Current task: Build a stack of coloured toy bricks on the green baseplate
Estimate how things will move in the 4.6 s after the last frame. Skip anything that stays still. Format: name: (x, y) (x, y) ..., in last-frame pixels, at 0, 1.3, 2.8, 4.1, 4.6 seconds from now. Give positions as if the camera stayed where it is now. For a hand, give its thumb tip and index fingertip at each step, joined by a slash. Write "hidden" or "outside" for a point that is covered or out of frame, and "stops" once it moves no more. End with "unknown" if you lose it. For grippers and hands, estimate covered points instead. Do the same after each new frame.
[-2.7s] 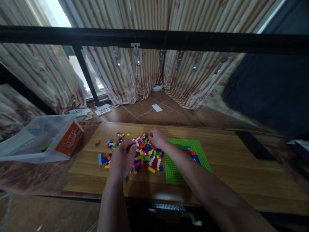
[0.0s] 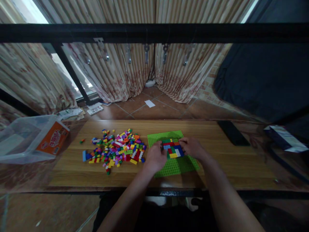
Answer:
light blue long brick: (84, 155) (84, 155) hidden hidden (139, 141)
left hand: (164, 150)/(164, 144) (121, 129)/(120, 125) (89, 157)/(92, 156) (117, 146)/(119, 147) (120, 144)/(124, 141)
right hand: (181, 143)/(177, 146) (144, 155)/(141, 156) (134, 154)/(130, 153) (136, 149)/(132, 149) (134, 145)/(135, 148)

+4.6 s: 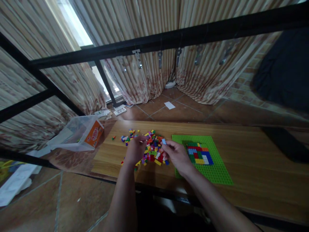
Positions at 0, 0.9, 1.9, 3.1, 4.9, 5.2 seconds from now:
light blue long brick: (164, 141) (166, 141) (213, 137) (202, 146) stops
long white brick: hidden hidden (181, 133) (191, 138) (217, 144) (206, 152)
red brick: hidden hidden (178, 135) (186, 139) (190, 145) (195, 148)
left hand: (146, 143)/(149, 141) (142, 145)/(142, 142) (183, 141)/(179, 139) (193, 144)/(190, 144) (197, 151)/(195, 152) (200, 155)/(200, 156)
right hand: (161, 145)/(161, 148) (164, 145)/(163, 147) (211, 141)/(209, 143) (203, 144)/(200, 145) (211, 141)/(212, 146) (205, 149)/(203, 155)

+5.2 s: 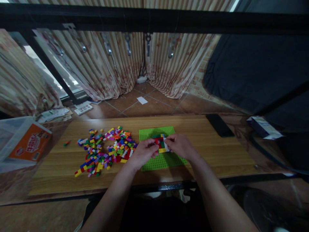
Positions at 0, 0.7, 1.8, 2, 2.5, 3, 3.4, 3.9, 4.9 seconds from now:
red brick: (156, 141) (160, 143) (161, 144) (159, 144) (162, 137) (169, 139) (167, 141) (167, 140) (168, 143)
left hand: (160, 147)/(161, 148) (163, 149)/(164, 152) (164, 150)/(165, 148) (162, 150)/(161, 150) (166, 146)/(164, 140) (163, 146)/(164, 143) (167, 151)/(170, 146) (167, 151)/(168, 145) (166, 152)/(167, 144)
right hand: (165, 140)/(165, 146) (164, 139)/(164, 143) (164, 140)/(166, 142) (163, 140)/(166, 143) (162, 140)/(162, 143) (171, 135)/(170, 139) (166, 135)/(165, 136) (166, 136)/(164, 131) (165, 140)/(163, 137)

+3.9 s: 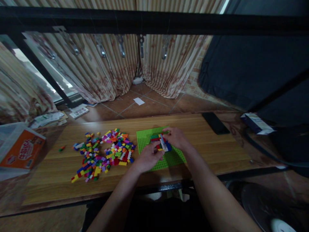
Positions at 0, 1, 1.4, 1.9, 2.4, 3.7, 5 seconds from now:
left hand: (165, 152)/(166, 145) (164, 152)/(165, 144) (165, 153)/(165, 144) (165, 153)/(165, 144) (161, 153)/(163, 142) (160, 153)/(162, 142) (119, 130)/(119, 127)
right hand: (164, 136)/(162, 132) (163, 140)/(161, 138) (165, 140)/(162, 142) (166, 140)/(164, 140) (166, 140)/(164, 141) (167, 148)/(163, 144) (156, 137)/(152, 137)

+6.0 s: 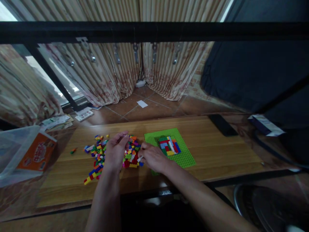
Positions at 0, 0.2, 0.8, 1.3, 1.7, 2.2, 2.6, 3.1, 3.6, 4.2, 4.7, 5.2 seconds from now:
white brick: (140, 159) (142, 156) (173, 136) (171, 139) stops
long red brick: (135, 159) (135, 159) (135, 159) (135, 159) (135, 159) (135, 159) (135, 159) (135, 159) (137, 150) (179, 134) (175, 140) (175, 143)
left hand: (131, 136)/(129, 133) (133, 135)/(131, 133) (145, 137)/(142, 135) (148, 139)/(146, 137) (148, 139)/(146, 137) (132, 135)/(131, 132) (125, 134)/(124, 132) (124, 136)/(124, 133) (126, 135)/(125, 133) (140, 138)/(140, 136) stops
right hand: (141, 160)/(140, 160) (143, 157)/(144, 157) (175, 136)/(172, 134) (173, 137)/(170, 137) (172, 138)/(170, 138) (173, 131)/(172, 132) (149, 154)/(143, 157) (138, 159)/(133, 161) (139, 152)/(138, 152) (179, 138)/(178, 135) (177, 144)/(175, 141) (177, 142)/(174, 143)

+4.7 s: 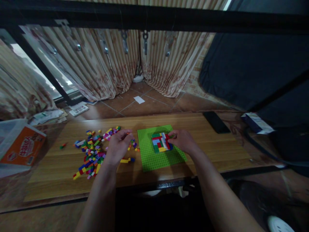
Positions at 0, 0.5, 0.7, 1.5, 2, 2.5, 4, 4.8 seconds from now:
small dark blue brick: (133, 159) (133, 159) (133, 159) (133, 159) (133, 159) (133, 159) (133, 159) (139, 153)
left hand: (133, 135)/(133, 132) (133, 135)/(133, 132) (133, 135)/(134, 133) (131, 135)/(132, 132) (120, 133)/(121, 129) (122, 133)/(123, 130) (121, 131)/(122, 126) (120, 132)/(121, 129)
right hand: (169, 140)/(168, 137) (170, 138)/(166, 139) (169, 139)/(167, 139) (172, 130)/(173, 133) (150, 141)/(148, 144) (147, 144)/(144, 147) (148, 151)/(145, 152) (139, 155)/(138, 156)

